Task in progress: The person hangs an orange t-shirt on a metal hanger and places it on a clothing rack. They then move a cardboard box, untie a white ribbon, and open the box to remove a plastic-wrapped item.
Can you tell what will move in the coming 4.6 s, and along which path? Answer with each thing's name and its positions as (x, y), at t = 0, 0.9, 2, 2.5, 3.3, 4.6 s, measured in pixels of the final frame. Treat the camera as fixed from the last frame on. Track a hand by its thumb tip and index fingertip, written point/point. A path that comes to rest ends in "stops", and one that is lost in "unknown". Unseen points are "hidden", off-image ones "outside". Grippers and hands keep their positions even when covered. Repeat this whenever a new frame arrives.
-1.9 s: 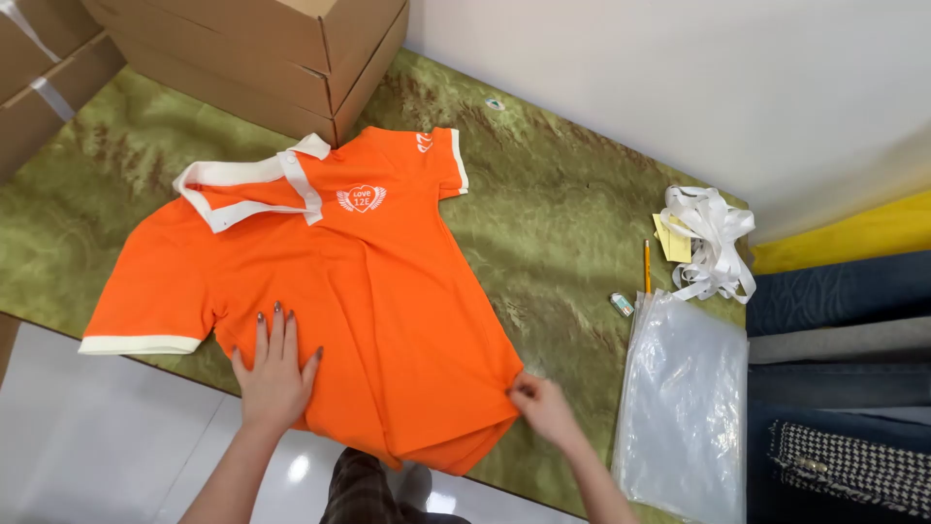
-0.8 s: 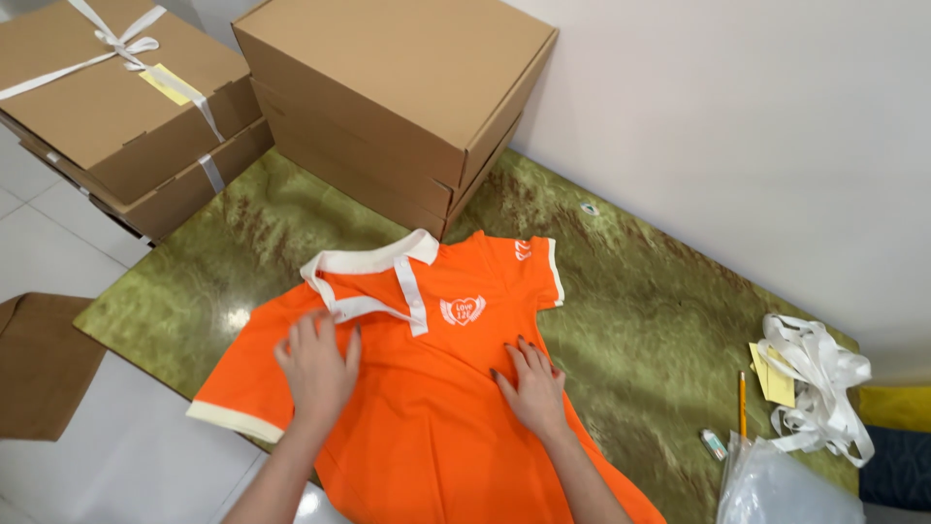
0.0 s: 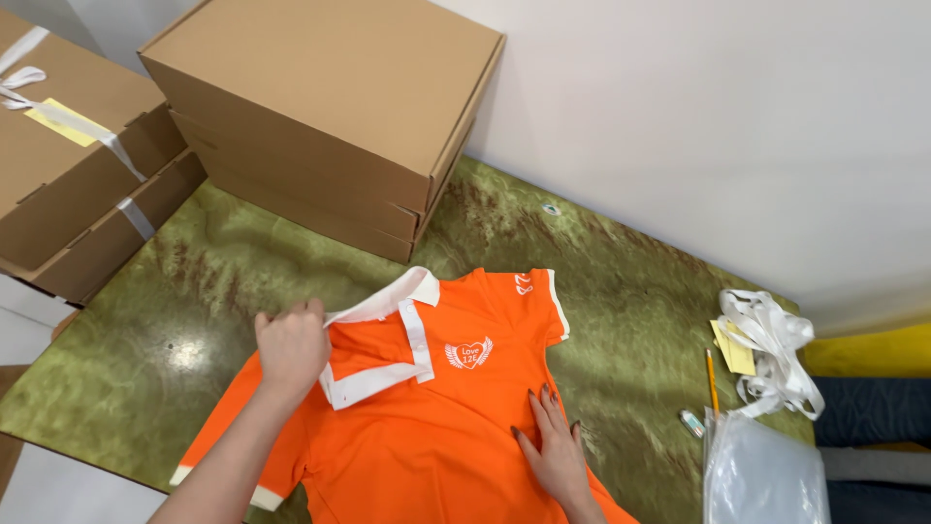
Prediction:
orange polo t-shirt: (415, 422) outside outside outside outside outside
left hand: (303, 329)/(312, 325) outside outside outside outside outside
right hand: (517, 433)/(531, 393) outside/(529, 521) outside unknown

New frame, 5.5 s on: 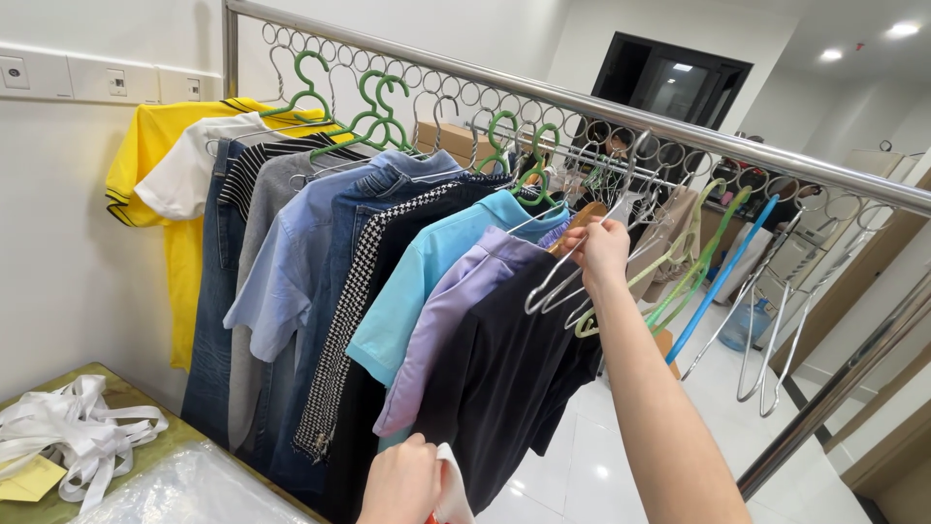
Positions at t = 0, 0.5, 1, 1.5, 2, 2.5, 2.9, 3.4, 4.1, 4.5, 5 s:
orange polo t-shirt: (448, 492) outside outside outside outside outside outside outside outside outside outside
metal wire hanger: (585, 255) (582, 298) outside outside outside outside outside outside outside outside outside
left hand: (428, 461)/(422, 473) (436, 462)/(428, 479) (425, 484)/(414, 501) outside outside outside outside outside outside outside outside
right hand: (591, 235)/(589, 217) (582, 278)/(586, 264) (575, 516)/(572, 502) outside outside outside outside outside outside outside outside

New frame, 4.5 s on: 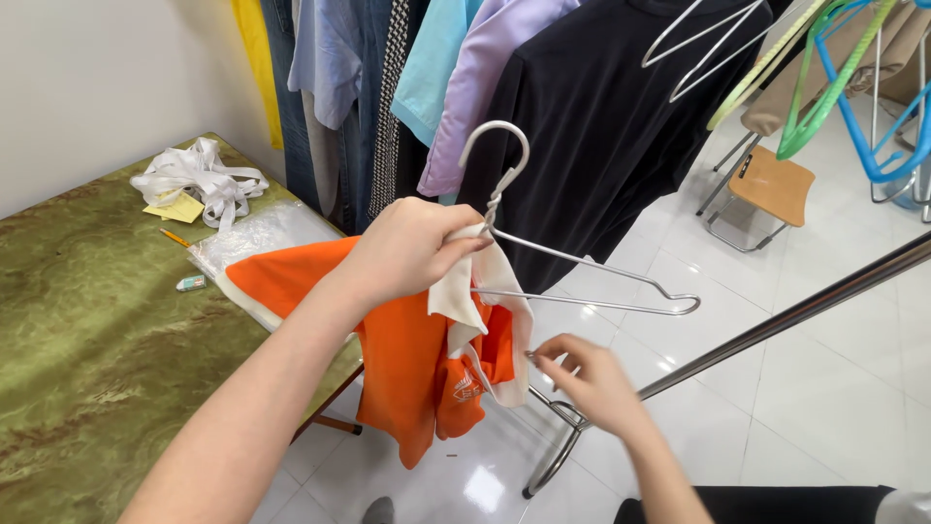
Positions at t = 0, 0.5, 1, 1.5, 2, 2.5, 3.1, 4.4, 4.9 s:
orange polo t-shirt: (407, 335) (393, 334) (416, 360) (420, 371) (458, 366) (446, 353) (553, 412) (531, 247) (529, 136)
metal wire hanger: (495, 262) (464, 262) (416, 284) (444, 293) (480, 290) (500, 298) (593, 320) (560, 160) (611, 0)
left hand: (483, 240)/(469, 243) (448, 249)/(458, 236) (387, 275)/(396, 263) (420, 292)/(428, 279) (464, 296)/(470, 284) (480, 288)/(492, 283) (502, 290)/(499, 268) (511, 216)/(495, 236) (564, 77)/(545, 96)
right hand: (538, 359)/(535, 365) (511, 344)/(515, 347) (596, 306)/(598, 326) (577, 300)/(577, 321) (517, 335)/(518, 358) (569, 337)/(587, 345) (656, 384)/(673, 416) (726, 7)/(732, 6) (667, 10)/(694, 32)

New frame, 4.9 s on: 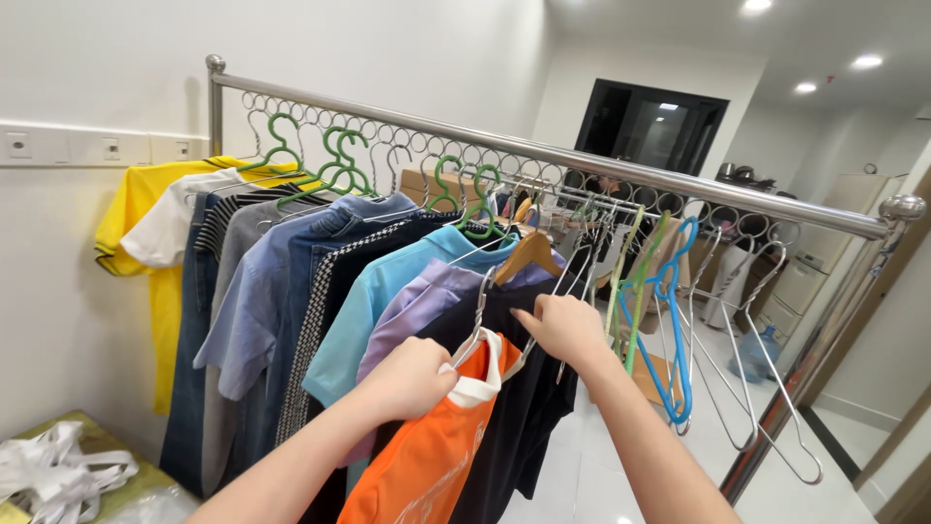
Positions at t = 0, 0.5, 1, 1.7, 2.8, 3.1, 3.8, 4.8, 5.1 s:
orange polo t-shirt: (429, 444) (483, 389) (519, 361) (524, 360) (502, 398) stops
metal wire hanger: (474, 332) (535, 275) (557, 237) (557, 225) (552, 260) (552, 260) hidden hidden hidden
left hand: (453, 375)/(441, 387) (514, 307)/(505, 319) (548, 262)/(538, 268) (548, 252)/(541, 261) (479, 363)/(463, 345) outside/(345, 510) unknown
right hand: (515, 317)/(537, 327) (564, 324)/(573, 338) (568, 325)/(585, 341) (565, 332)/(577, 346) (526, 368)/(542, 339) (404, 499)/(417, 449) outside unknown

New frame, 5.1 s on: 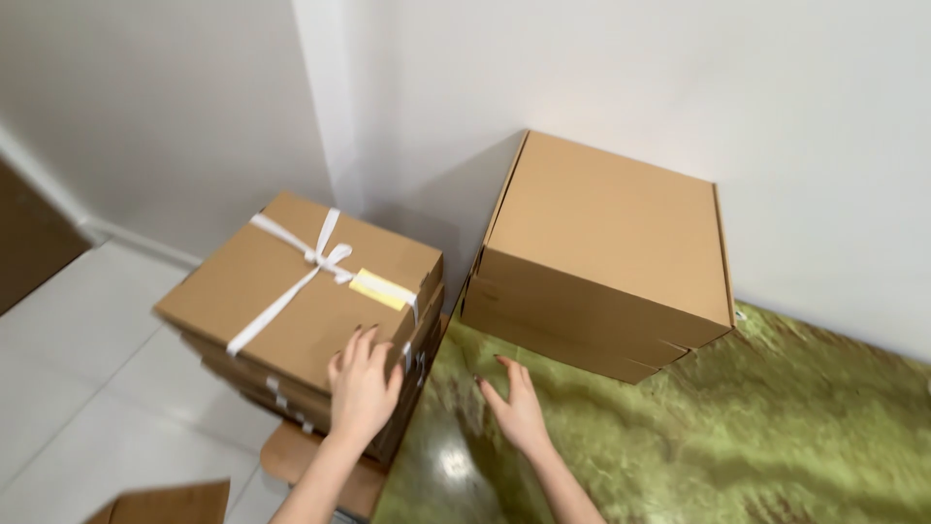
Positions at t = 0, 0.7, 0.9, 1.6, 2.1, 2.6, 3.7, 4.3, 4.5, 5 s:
flat cardboard box with ribbon: (303, 288) (330, 296) (319, 297) (294, 290) (290, 218) (524, 361) outside (813, 495) (825, 481) (811, 480)
white ribbon: (321, 261) (326, 256) (317, 258) (290, 246) (301, 168) (569, 332) outside (863, 460) (871, 448) (850, 451)
yellow paper note: (380, 288) (381, 281) (369, 283) (346, 267) (368, 202) (672, 436) outside outside outside outside
left hand: (396, 367)/(391, 347) (256, 263)/(225, 245) (246, 263)/(234, 264) (174, 243)/(198, 240) (146, 158)/(179, 158) (367, 273)/(399, 237) (745, 482)/(719, 458) (797, 442)/(761, 423) (828, 444)/(778, 422) (897, 505)/(888, 453)
right hand: (482, 381)/(496, 358) (348, 312)/(402, 322) (324, 299)/(378, 311) (333, 313)/(368, 306) (330, 274)/(397, 254) outside outside outside outside outside

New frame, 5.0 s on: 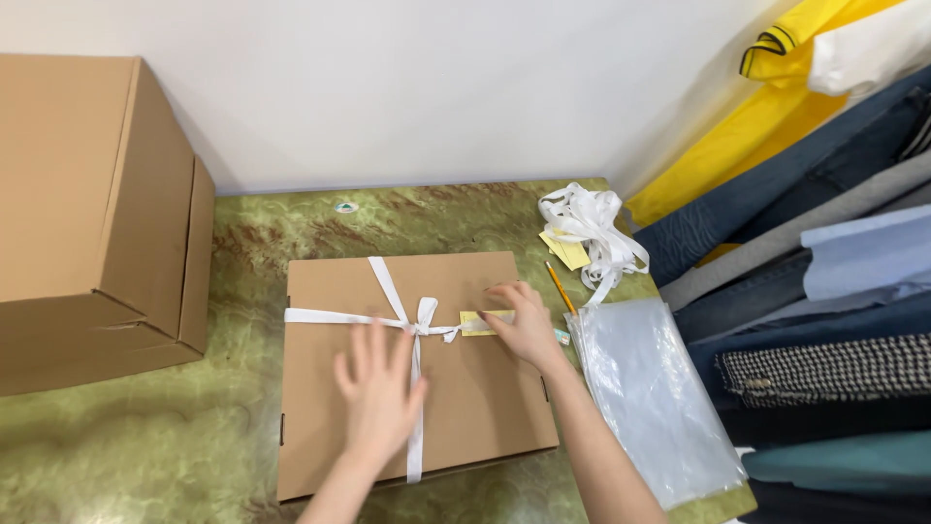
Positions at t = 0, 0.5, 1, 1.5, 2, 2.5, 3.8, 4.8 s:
yellow paper note: (483, 323) (497, 321) (494, 311) (576, 258) (583, 267) stops
left hand: (424, 377)/(409, 328) (477, 360)/(472, 327) (478, 359)/(475, 322) (476, 358)/(466, 318) (477, 356)/(467, 315) (442, 350)/(427, 316) (407, 367)/(390, 335) (406, 366)/(381, 330)
right hand: (483, 315)/(485, 297) (473, 310)/(473, 308) (478, 288)/(477, 289) (579, 228)/(581, 233) (586, 239)/(585, 239) (533, 302)/(529, 300) (436, 325)/(430, 325) (490, 235)/(486, 238)

